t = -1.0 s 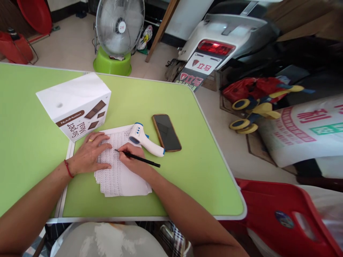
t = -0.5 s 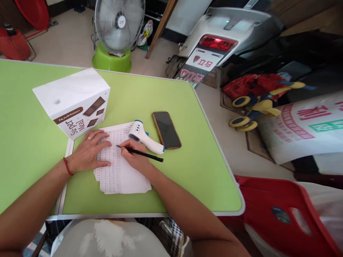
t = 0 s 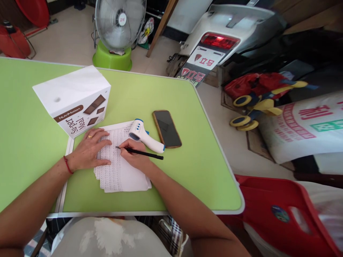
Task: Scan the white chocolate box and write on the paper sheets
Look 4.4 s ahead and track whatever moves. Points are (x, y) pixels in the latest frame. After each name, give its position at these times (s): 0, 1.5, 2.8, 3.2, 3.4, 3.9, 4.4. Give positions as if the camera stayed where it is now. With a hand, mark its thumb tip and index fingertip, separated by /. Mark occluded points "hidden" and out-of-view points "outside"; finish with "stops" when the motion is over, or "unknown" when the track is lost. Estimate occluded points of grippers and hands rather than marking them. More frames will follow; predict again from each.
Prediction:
white chocolate box: (74, 101) (74, 101) (77, 102) (84, 107) (103, 120) stops
white and blue scanner gun: (144, 136) (144, 136) (138, 132) (137, 141) (130, 144) (118, 152) (116, 154)
black pen: (140, 152) (143, 151) (123, 160) stops
left hand: (111, 163)/(111, 145) (111, 163)/(110, 145) (85, 126)/(71, 108) (89, 129)/(73, 114) (95, 137)/(84, 120) stops
right hand: (122, 150)/(120, 150) (124, 149)/(123, 149) (141, 141)/(142, 133) (123, 154)/(126, 145) unknown

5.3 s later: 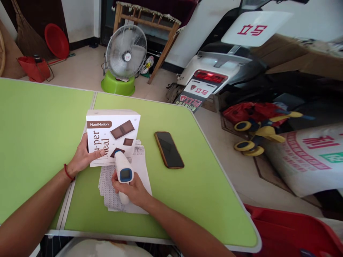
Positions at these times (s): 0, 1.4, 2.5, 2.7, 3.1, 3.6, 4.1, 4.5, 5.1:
white chocolate box: (113, 136) (111, 135) (85, 119) stops
white and blue scanner gun: (123, 170) (124, 167) (144, 148) (144, 149) (150, 154) stops
black pen: (128, 177) (128, 177) (128, 177) (128, 177) (132, 178) (145, 169) (139, 168) stops
left hand: (105, 151)/(97, 136) (105, 150)/(97, 136) (85, 137)/(70, 124) (88, 141)/(56, 123) (113, 163)/(115, 144) (114, 174)/(116, 156) stops
right hand: (112, 184)/(116, 184) (114, 182)/(117, 176) (145, 155)/(147, 148) (140, 158)/(140, 149) (131, 165)/(123, 158) (133, 158)/(125, 156) (124, 162)/(120, 159) stops

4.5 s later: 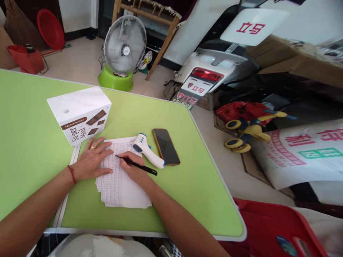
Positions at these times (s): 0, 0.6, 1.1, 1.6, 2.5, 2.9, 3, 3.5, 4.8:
black pen: (137, 165) (138, 164) (139, 163) (139, 164) (141, 163) (141, 164) (141, 163) (142, 162) (144, 164)
right hand: (122, 159)/(118, 157) (123, 158)/(119, 157) (124, 157)/(119, 155) (125, 159)/(120, 157) (126, 156)/(121, 155) (126, 158)/(122, 156) (126, 158)/(122, 156) (127, 156)/(123, 154) (129, 156)/(125, 155)

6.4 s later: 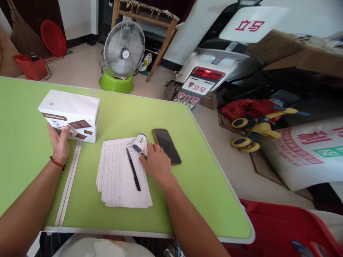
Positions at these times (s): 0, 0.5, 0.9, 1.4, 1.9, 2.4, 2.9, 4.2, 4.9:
white chocolate box: (71, 116) (91, 125) (107, 132) (111, 134) (110, 133) stops
white and blue scanner gun: (141, 146) (143, 141) (136, 149) (124, 164) (124, 162) (124, 162) (125, 163) (124, 163) (128, 155)

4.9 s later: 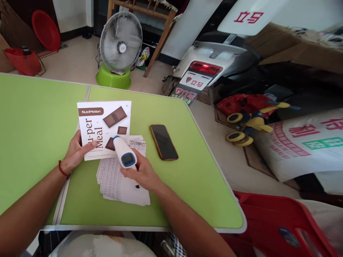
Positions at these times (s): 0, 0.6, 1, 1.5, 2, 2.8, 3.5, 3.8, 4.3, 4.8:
white chocolate box: (105, 129) (76, 112) stops
white and blue scanner gun: (124, 153) (143, 138) (142, 138) (143, 143) stops
black pen: (137, 185) (137, 185) (137, 185) (134, 168) (134, 164) (133, 158) stops
left hand: (98, 142)/(92, 131) (81, 131)/(65, 120) unknown
right hand: (120, 169)/(121, 157) (141, 145)/(147, 137) (141, 145)/(145, 139) (130, 152)/(124, 147) unknown

